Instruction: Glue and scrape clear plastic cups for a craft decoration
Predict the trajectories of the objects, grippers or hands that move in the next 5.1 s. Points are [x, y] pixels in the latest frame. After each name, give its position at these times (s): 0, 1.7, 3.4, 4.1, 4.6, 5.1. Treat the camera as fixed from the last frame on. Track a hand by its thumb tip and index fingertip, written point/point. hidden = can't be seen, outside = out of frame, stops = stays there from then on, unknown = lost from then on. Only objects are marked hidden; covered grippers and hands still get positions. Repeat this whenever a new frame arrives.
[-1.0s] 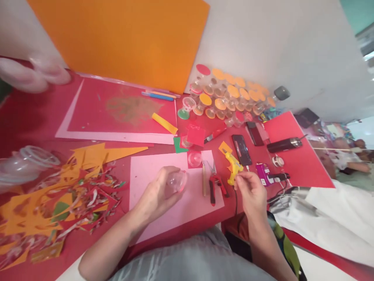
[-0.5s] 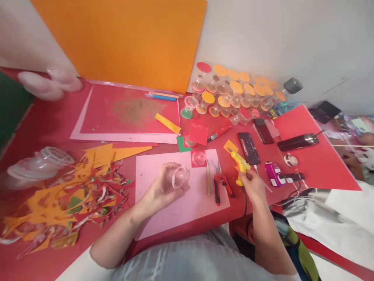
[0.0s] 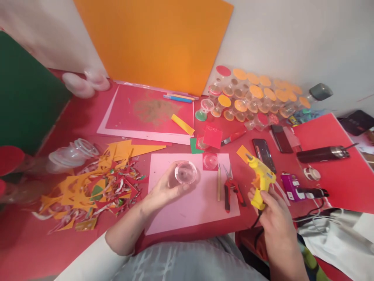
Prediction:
clear plastic cup: [184, 174] [168, 168] [167, 169] [169, 170] stops
yellow hot glue gun: [262, 175] [206, 187] [207, 185] [210, 182] stops
left hand: [191, 184]/[188, 166] [182, 171]/[173, 164] [181, 171]/[172, 166] [183, 174]/[175, 168] [185, 177]/[177, 169] [185, 176]/[176, 170]
right hand: [257, 188]/[258, 185] [195, 197]/[197, 210] [196, 196]/[198, 208] [198, 193]/[199, 209] [198, 191]/[201, 206] [197, 193]/[203, 207]

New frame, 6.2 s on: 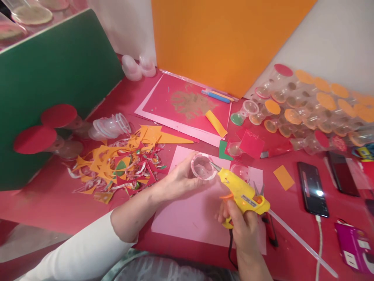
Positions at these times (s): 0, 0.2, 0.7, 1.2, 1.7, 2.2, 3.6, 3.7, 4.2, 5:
clear plastic cup: [203, 167] [201, 165] [195, 164] [197, 167] [196, 165] [200, 170] [199, 168] [200, 169] [202, 168] [196, 168]
left hand: [214, 180]/[211, 165] [214, 176]/[209, 164] [211, 179]/[203, 165] [211, 181]/[204, 166] [211, 182]/[203, 167] [213, 187]/[207, 167] [207, 187]/[204, 167] [208, 186]/[205, 167] [212, 183]/[210, 166] [211, 188]/[204, 169]

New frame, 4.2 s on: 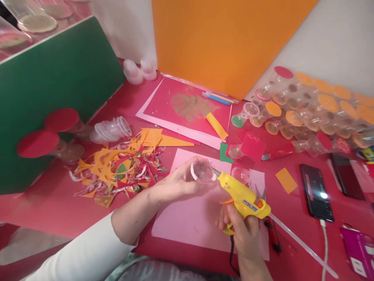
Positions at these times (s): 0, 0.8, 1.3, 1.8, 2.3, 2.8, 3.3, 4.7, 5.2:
clear plastic cup: [203, 172] [197, 171] [196, 170] [195, 169] [195, 169] [195, 169] [194, 167] [200, 174] [199, 170]
left hand: [213, 186]/[211, 169] [212, 191]/[205, 172] [210, 189]/[204, 172] [210, 187]/[203, 171] [212, 190]/[204, 171] [212, 184]/[204, 169] [211, 181]/[204, 169] [213, 196]/[204, 174] [214, 186]/[208, 172]
right hand: [226, 203]/[226, 223] [223, 205]/[223, 227] [223, 208]/[222, 227] [223, 209]/[223, 227] [223, 206]/[222, 228] [222, 207]/[221, 229] [222, 205]/[221, 226] [229, 207]/[227, 228] [223, 209]/[221, 228]

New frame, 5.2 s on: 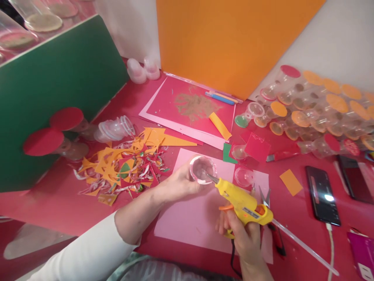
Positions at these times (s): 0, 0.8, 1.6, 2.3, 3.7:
clear plastic cup: [202, 170] [198, 169] [201, 178] [197, 167] [197, 173]
left hand: [218, 187]/[211, 173] [216, 186]/[207, 174] [217, 198]/[211, 177] [215, 185]/[206, 172] [215, 196]/[208, 178]

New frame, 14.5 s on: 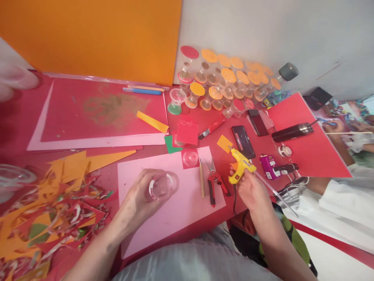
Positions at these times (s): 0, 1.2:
clear plastic cup: [162, 187] [146, 192]
yellow hot glue gun: [242, 164] [232, 167]
left hand: [167, 190]/[165, 178] [161, 191]/[146, 183]
right hand: [241, 167]/[237, 166] [205, 180]/[202, 168]

